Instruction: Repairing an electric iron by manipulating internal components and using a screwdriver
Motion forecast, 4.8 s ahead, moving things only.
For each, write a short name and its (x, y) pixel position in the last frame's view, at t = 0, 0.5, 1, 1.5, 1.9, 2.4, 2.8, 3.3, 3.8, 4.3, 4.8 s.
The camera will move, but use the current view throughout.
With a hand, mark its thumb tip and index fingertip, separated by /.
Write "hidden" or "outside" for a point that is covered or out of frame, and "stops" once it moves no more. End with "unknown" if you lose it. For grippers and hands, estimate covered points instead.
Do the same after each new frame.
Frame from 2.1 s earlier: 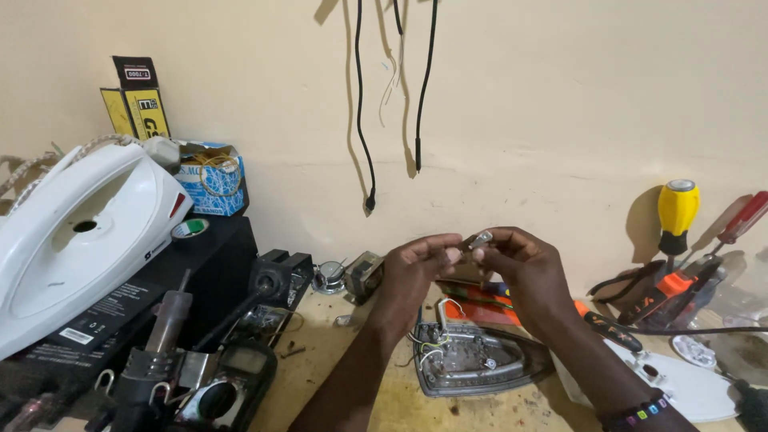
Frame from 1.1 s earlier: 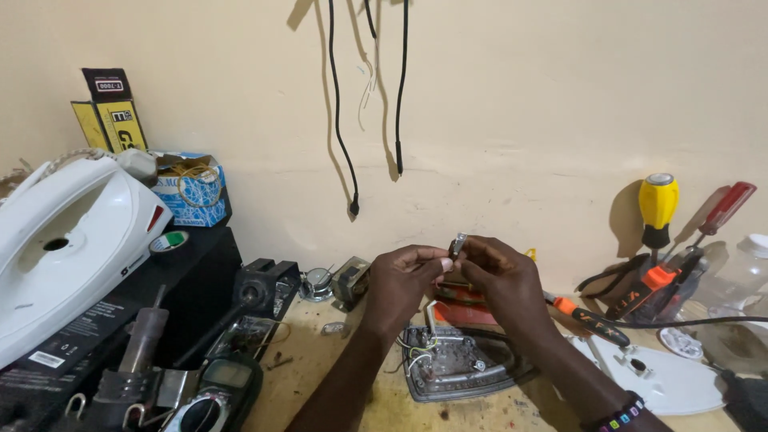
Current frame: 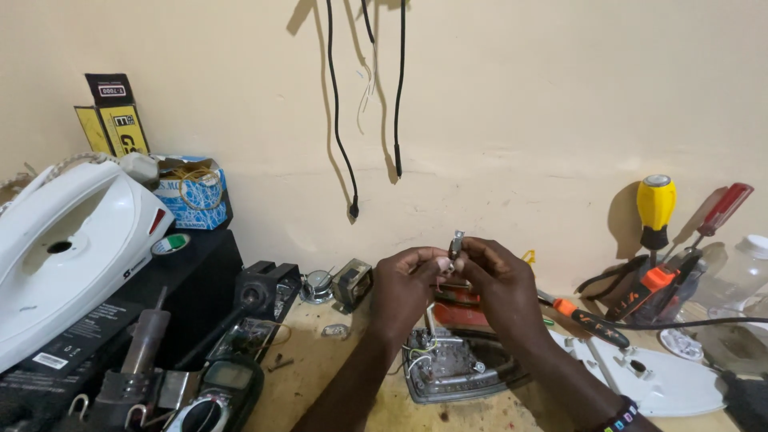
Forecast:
small metal thermostat: (454, 250) (454, 250) (455, 252) (454, 251) (462, 247) (447, 255) (445, 258) (456, 274) stops
left hand: (444, 264)/(449, 255) (444, 254)/(442, 240) (445, 259)/(445, 251) (450, 260)/(449, 256) (467, 275)/(456, 249) (442, 267)/(439, 244) (442, 271)/(445, 249) (454, 282)/(457, 266) (461, 287)/(460, 266) (464, 285)/(455, 267) (465, 285)/(453, 270)
right hand: (461, 265)/(458, 245) (459, 262)/(456, 245) (458, 264)/(450, 248) (457, 263)/(448, 252) (465, 255)/(459, 241) (462, 270)/(460, 236) (464, 261)/(458, 244) (469, 261)/(464, 265) (466, 263)/(462, 267) (468, 260)/(465, 264) (470, 269)/(458, 266)

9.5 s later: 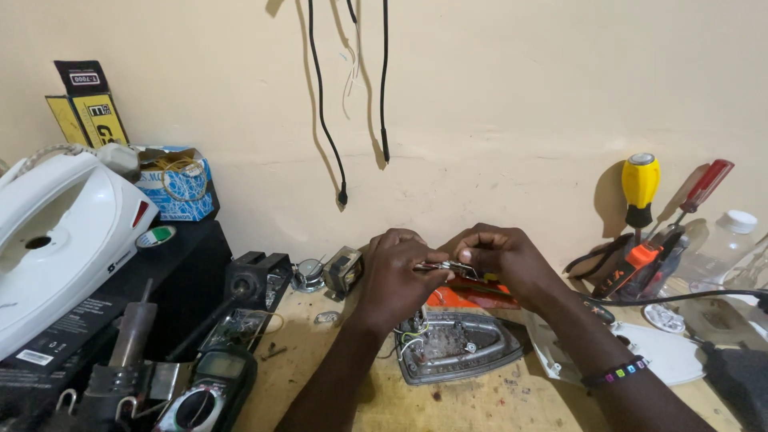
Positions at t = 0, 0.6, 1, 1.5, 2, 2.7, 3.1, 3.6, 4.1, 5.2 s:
small metal thermostat: (448, 266) (447, 265) (444, 264) (446, 264) (443, 262) (436, 259) (471, 240) (443, 322) (444, 322) (468, 284)
left hand: (449, 272)/(443, 258) (446, 272)/(442, 258) (447, 271)/(440, 257) (447, 273)/(441, 261) (444, 270)/(439, 256) (443, 266)/(436, 253) (431, 276)/(439, 263) (423, 321)/(424, 321) (410, 303)/(414, 312) (410, 316)/(425, 296)
right hand: (457, 260)/(453, 257) (457, 258)/(449, 244) (458, 256)/(453, 247) (453, 260)/(451, 249) (462, 245)/(454, 244) (441, 257)/(433, 253) (484, 244)/(479, 235) (450, 325)/(453, 320) (455, 326)/(458, 322) (479, 293)/(476, 286)

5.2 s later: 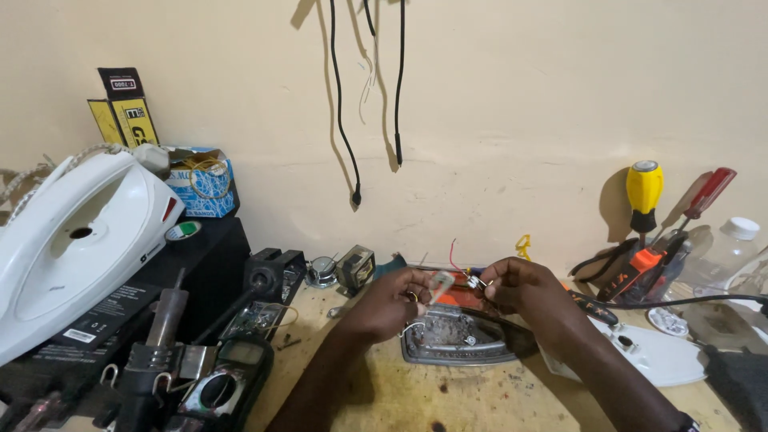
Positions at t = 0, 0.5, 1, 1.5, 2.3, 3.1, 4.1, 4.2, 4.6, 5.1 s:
small metal thermostat: (475, 282) (468, 296) (474, 295) (444, 321) (449, 319) (465, 287) (451, 316) (457, 321) (456, 322) (447, 348)
gray iron soleplate with wires: (457, 336) (456, 337) (457, 338) (451, 340) (457, 349) (466, 347) (449, 358) (451, 361) stops
left hand: (420, 312)/(434, 293) (429, 299)/(432, 294) (420, 288)/(430, 298) (409, 281)/(424, 295) (414, 284)/(423, 287) (443, 331)/(447, 287) (425, 331)/(439, 332) (436, 331)/(440, 338) (443, 289)/(446, 298) (419, 358)/(427, 353)
right hand: (486, 291)/(483, 284) (477, 311)/(471, 291) (497, 307)/(482, 297) (462, 330)/(449, 329) (459, 332)/(455, 317) (483, 298)/(473, 286) (463, 331)/(462, 311) (476, 333)/(464, 310) (467, 320)/(456, 311) (465, 352)/(451, 340)

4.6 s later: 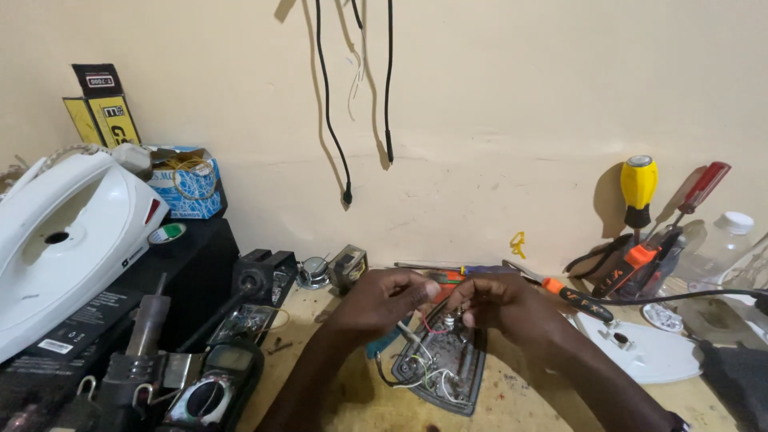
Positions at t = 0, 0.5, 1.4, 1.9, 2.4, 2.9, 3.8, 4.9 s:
small metal thermostat: (450, 322) (441, 349) (437, 359) (438, 354) stops
small metal screw: (282, 347) (282, 347) (282, 347) (282, 347) (282, 347) (304, 315) hidden hidden
left hand: (436, 289)/(439, 298) (413, 359)/(422, 354) (421, 375)/(422, 365) (431, 349)/(414, 358) (428, 346)/(436, 330) (420, 342)/(426, 336) (430, 351)/(417, 353) (422, 340)/(412, 349)
right hand: (462, 320)/(450, 311) (460, 352)/(445, 340) (452, 362)/(440, 349) (462, 349)/(437, 350) (334, 306)/(325, 313) (323, 309)/(323, 304) (441, 341)/(434, 340) (434, 351)/(430, 346)

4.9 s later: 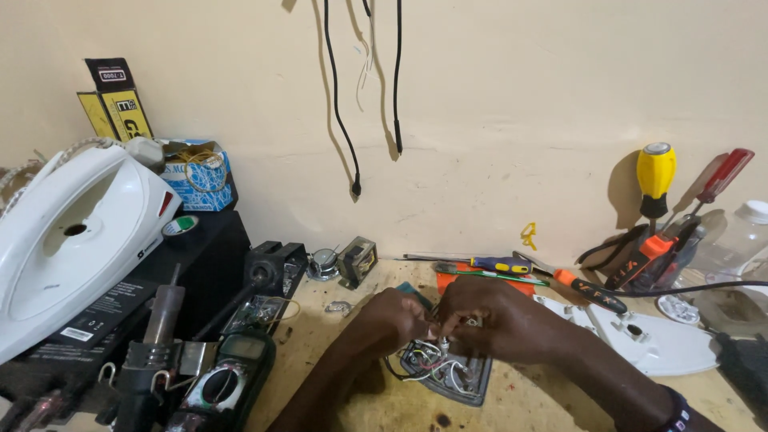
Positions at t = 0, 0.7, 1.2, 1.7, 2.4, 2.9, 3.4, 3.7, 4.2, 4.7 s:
small metal thermostat: (442, 342) (440, 339) (440, 344) (439, 345) (443, 347) (453, 335) stops
large yellow-handled screwdriver: (654, 187) (654, 187) (654, 187) (654, 187) (654, 187) (654, 187) (654, 187) (654, 184) (703, 112) (488, 212)
left hand: (430, 330)/(420, 340) (431, 332)/(409, 325) (426, 338)/(412, 331) (429, 340)/(431, 331) (433, 342)/(440, 335) (427, 331)/(443, 336) (431, 330)/(442, 331) (432, 334)/(443, 333) (436, 340)/(445, 329) (440, 343)/(444, 330)
right hand: (442, 342)/(438, 336) (444, 335)/(439, 335) (442, 337)/(436, 337) (443, 340)/(438, 339) (445, 341)/(451, 349) (545, 264)/(531, 263) (567, 229)/(570, 238) (635, 191)/(679, 166) (681, 105)/(672, 92) (471, 205)/(489, 150)

